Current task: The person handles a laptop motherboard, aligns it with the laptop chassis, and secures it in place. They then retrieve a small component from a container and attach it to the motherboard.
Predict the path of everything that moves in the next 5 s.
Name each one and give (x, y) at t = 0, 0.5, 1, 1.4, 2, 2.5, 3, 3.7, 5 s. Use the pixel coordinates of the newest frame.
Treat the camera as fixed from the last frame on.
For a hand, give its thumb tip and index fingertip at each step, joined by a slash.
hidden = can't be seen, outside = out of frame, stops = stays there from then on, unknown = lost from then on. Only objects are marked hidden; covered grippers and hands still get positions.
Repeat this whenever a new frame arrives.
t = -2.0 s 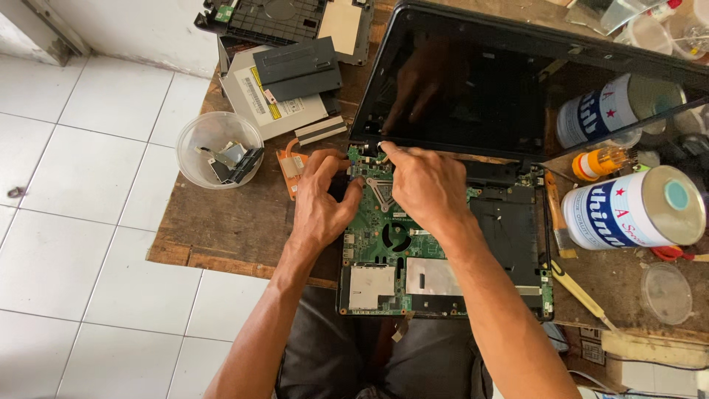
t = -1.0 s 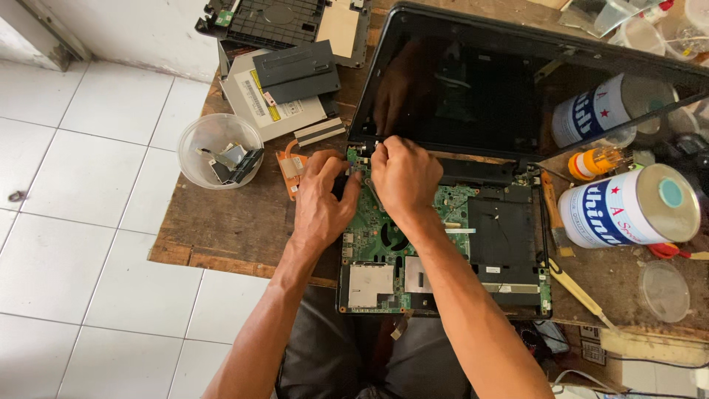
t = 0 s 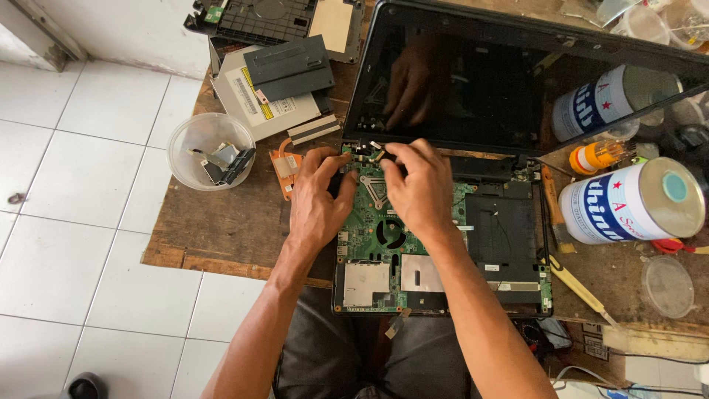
left hand: (351, 170)/(351, 155) (351, 170)/(353, 154) (352, 170)/(356, 157) (346, 170)/(340, 142) (337, 172)/(334, 141) (350, 170)/(348, 148) (356, 175)/(358, 158) (363, 267)/(349, 227) (339, 314)/(324, 301)
right hand: (386, 157)/(386, 147) (374, 141)/(372, 142) (390, 144)/(389, 144) (385, 176)/(385, 167) (383, 192)/(371, 176) (388, 205)/(386, 188) (382, 209)/(384, 188) (382, 225)/(385, 190) (363, 268)/(378, 221)

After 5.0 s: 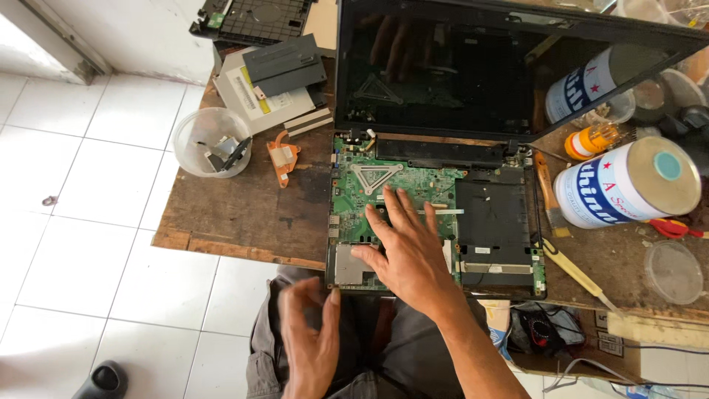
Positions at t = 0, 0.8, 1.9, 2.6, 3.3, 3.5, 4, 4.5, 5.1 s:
green laptop motherboard: (394, 217) (386, 210) (387, 204) stops
left hand: (332, 295)/(318, 283) (324, 267)/(340, 289) (430, 268)/(436, 227) (429, 271)/(437, 228) (425, 234)/(413, 184) stops
right hand: (354, 251)/(369, 207) (351, 246)/(352, 218) (462, 268)/(462, 245) (456, 269)/(460, 245) (430, 209)/(434, 192) (431, 211)/(435, 190) (431, 207)/(436, 182) (437, 207)/(439, 190) (434, 219)/(438, 196)

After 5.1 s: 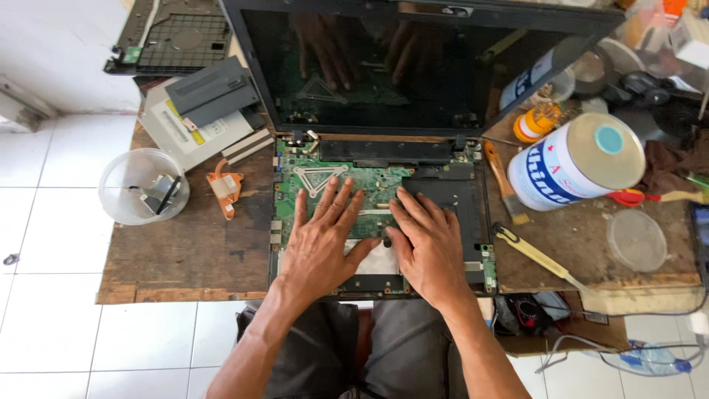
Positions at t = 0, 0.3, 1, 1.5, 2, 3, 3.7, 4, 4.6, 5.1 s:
left hand: (380, 244)/(362, 195) (381, 243)/(364, 194) (328, 238)/(327, 207) (331, 240)/(328, 209) (383, 307)/(387, 277) (309, 297)/(279, 251) (302, 305)/(277, 259) (302, 304)/(278, 260) (302, 303)/(278, 262) (326, 308)/(296, 257)
right hand: (388, 228)/(389, 204) (387, 233)/(384, 218) (385, 239)/(383, 217) (419, 237)/(417, 213) (428, 276)/(425, 264) (395, 281)/(392, 254) (399, 284)/(393, 257) (403, 283)/(394, 260) (388, 303)/(390, 256) (387, 306)/(389, 261)

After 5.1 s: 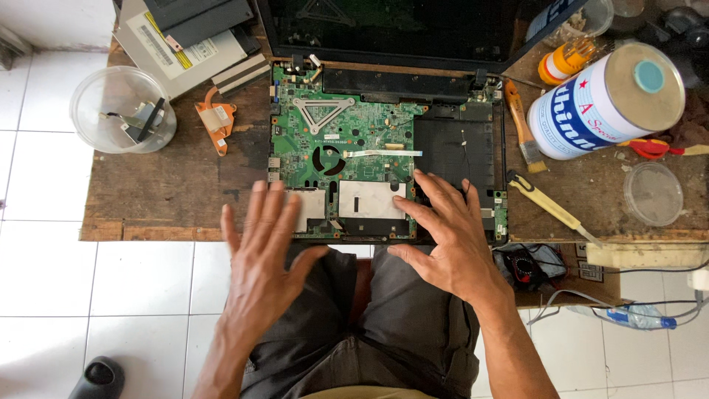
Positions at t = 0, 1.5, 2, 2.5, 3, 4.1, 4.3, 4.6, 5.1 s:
clear round plastic container: (122, 110) (122, 110) (122, 110) (138, 119) (202, 159) (155, 153) (164, 156) stops
small black plastic insert: (150, 120) (150, 120) (150, 120) (161, 135) (214, 180) (196, 188) (169, 194) stops
square metal-framed module with cable: (140, 115) (140, 115) (140, 115) (147, 124) (192, 163) (144, 159) (148, 160) (154, 166) (151, 144)
left hand: (328, 249)/(297, 195) (345, 245)/(336, 202) (186, 169)/(97, 147) (184, 136)/(58, 109) (225, 196)/(131, 153) (191, 173)/(70, 146) (194, 178)/(93, 148) (189, 181)/(100, 151) (194, 180)/(93, 151)
right hand: (392, 251)/(396, 203) (395, 221)/(395, 199) (393, 218)/(393, 199) (394, 219)/(396, 199) (345, 207)/(353, 184) (224, 201)/(223, 191) (197, 178)/(187, 173) (171, 171)/(148, 147) (162, 152)/(161, 155)

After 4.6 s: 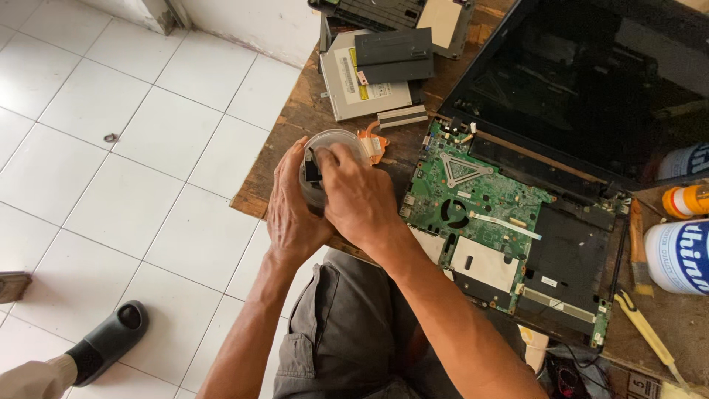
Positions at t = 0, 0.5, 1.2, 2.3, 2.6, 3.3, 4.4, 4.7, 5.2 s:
clear round plastic container: (332, 166) (329, 166) (324, 163) (329, 166) (327, 165) (318, 161) (329, 182) (295, 171) (289, 165)
square metal-framed module with cable: (314, 171) (331, 156) (367, 177) hidden hidden (372, 178) (372, 178) (361, 170) (347, 167)
small wireless card with white label: hidden (320, 165) (324, 161) (324, 150) (323, 148) (325, 158) (327, 183) (298, 174) (291, 171)
left hand: (340, 193)/(300, 150) (344, 194)/(293, 148) (344, 188)/(284, 147) (348, 190)/(291, 150) (346, 190)/(290, 150) (344, 195)/(289, 161) (351, 221)/(293, 148) (327, 207)/(258, 146) (304, 202)/(255, 147)
right hand: (328, 180)/(320, 155) (342, 166)/(338, 167) (371, 180)/(373, 182) (332, 177)/(303, 151) (335, 178)/(309, 149) (459, 242)/(446, 205) (376, 186)/(365, 151) (362, 214)/(362, 193) (338, 203)/(328, 173)

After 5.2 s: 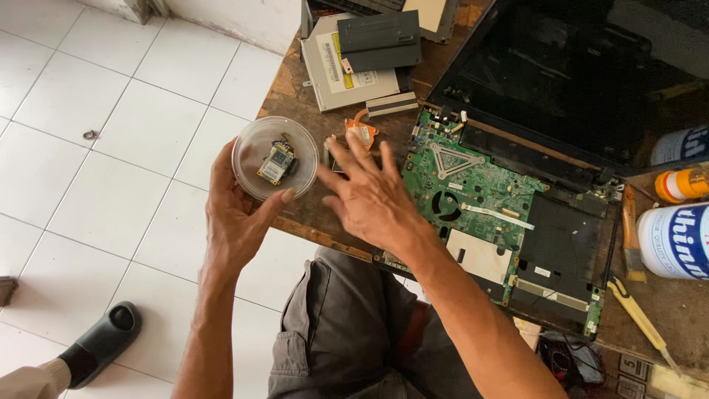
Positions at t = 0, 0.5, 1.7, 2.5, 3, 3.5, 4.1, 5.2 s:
clear round plastic container: (275, 158) (282, 157) (305, 151) (308, 149) (305, 149) (328, 169) (315, 160) (321, 145)
square metal-framed module with cable: (336, 158) (355, 150) (380, 159) stops
small wireless card with white label: (276, 165) (281, 163) hidden hidden (332, 143) (326, 160) (340, 162) (526, 234)
copper heatsink with fins: (360, 129) (377, 125) stops
left hand: (291, 196)/(237, 140) (293, 196)/(240, 134) (282, 153)/(280, 137) (283, 150)/(282, 142) (285, 145)/(280, 142) (303, 162)/(297, 141) (288, 154)/(279, 142) (494, 232)/(473, 189)
right hand: (327, 197)/(316, 166) (349, 182)/(348, 159) (301, 158)/(300, 162) (298, 147)/(298, 149) (332, 143)/(320, 126) (333, 161)/(323, 152) (354, 166)/(344, 161) (535, 244)/(539, 233)

